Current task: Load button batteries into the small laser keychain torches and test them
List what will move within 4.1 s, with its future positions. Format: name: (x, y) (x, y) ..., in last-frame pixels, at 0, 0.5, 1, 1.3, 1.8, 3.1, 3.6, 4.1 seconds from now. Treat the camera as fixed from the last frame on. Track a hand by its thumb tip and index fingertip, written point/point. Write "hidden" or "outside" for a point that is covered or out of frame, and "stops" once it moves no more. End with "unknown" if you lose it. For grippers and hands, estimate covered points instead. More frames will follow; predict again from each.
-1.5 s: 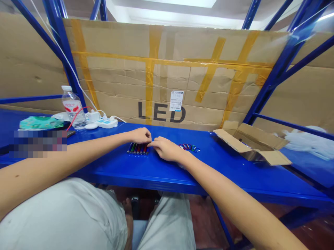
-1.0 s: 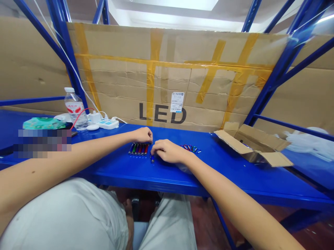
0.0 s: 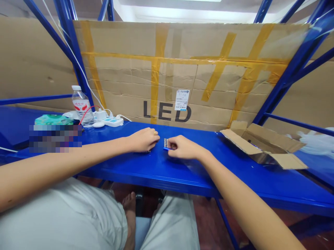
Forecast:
blue laser keychain torch: (166, 148) (182, 138) (182, 137) (181, 136) (181, 136) (179, 138) (178, 139) (175, 139)
left hand: (155, 143)/(155, 144) (168, 147)/(170, 147) (162, 138)/(170, 139) (161, 141)/(170, 142) (165, 136)/(168, 139) (164, 137)/(167, 138) (165, 137)/(167, 138) (163, 137)/(164, 138)
right hand: (170, 153)/(172, 152) (183, 140)/(182, 138) (183, 140)/(180, 137) (183, 140)/(180, 138) (182, 141)/(179, 138) (181, 142)/(177, 140) (180, 142)/(175, 141) (176, 143)/(172, 142)

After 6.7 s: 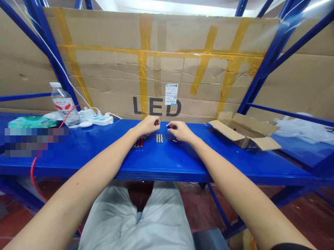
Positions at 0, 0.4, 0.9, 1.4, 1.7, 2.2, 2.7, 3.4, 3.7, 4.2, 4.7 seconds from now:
left hand: (158, 127)/(159, 127) (167, 124)/(169, 124) (153, 127)/(155, 125) (151, 133)/(151, 133) (162, 123)/(164, 123) (157, 126)/(161, 127) (145, 135)/(147, 136) (164, 125)/(165, 126) stops

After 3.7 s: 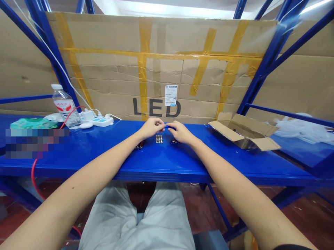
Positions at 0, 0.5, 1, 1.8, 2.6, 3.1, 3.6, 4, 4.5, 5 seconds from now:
right hand: (168, 129)/(163, 127) (171, 129)/(170, 127) (168, 127)/(168, 129) (170, 126)/(169, 130) (169, 126)/(170, 128) (172, 129)/(172, 125) (168, 126)/(170, 126) (167, 126)/(171, 128) (167, 126)/(168, 126) (166, 126)/(169, 126)

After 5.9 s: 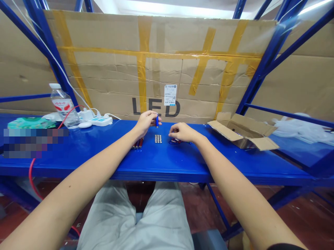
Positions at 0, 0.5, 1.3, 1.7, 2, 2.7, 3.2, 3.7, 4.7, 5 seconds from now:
blue laser keychain torch: (157, 121) (154, 120) (169, 124) (169, 125) (167, 124) (167, 120) (166, 122) stops
left hand: (158, 115)/(158, 115) (156, 116)/(158, 116) (167, 126)/(169, 123) (167, 127)/(169, 126) (167, 125)/(168, 125) (167, 124)/(168, 121) (167, 124)/(168, 121) (166, 124)/(165, 122) (165, 122)/(168, 118) (149, 106)/(161, 113)
right hand: (170, 135)/(170, 136) (174, 145)/(172, 146) (169, 129)/(168, 123) (170, 130)/(166, 125) (169, 129)/(166, 127) (172, 122)/(167, 120) (170, 124)/(165, 121) (169, 125)/(166, 122) (168, 126)/(168, 131) (168, 127)/(168, 129)

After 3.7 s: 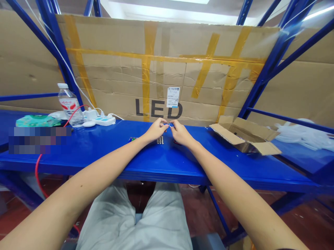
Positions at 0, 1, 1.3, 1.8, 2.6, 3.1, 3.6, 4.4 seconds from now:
left hand: (168, 125)/(167, 123) (168, 124)/(170, 120) (152, 108)/(164, 115) stops
right hand: (171, 127)/(168, 123) (170, 128)/(170, 132) (170, 129)/(170, 131) (172, 127)/(171, 130) (172, 127)/(171, 130) (173, 126)/(171, 129) stops

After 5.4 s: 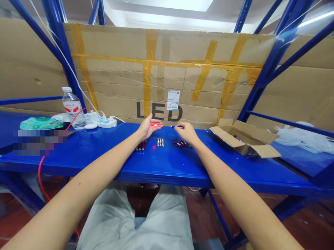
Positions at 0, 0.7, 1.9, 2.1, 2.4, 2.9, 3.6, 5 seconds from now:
blue laser keychain torch: (175, 127) (175, 127) (166, 130) (165, 130) (162, 135) (161, 136) stops
left hand: (151, 113)/(161, 119) (152, 113)/(162, 119) (162, 131)/(163, 130) (161, 131)/(162, 131) (158, 134)/(160, 134) (155, 138)/(159, 135) stops
right hand: (176, 127)/(174, 129) (175, 127)/(173, 129) (170, 133)/(168, 131) (170, 133)/(166, 130) (168, 135)/(163, 135) (166, 137)/(163, 138) stops

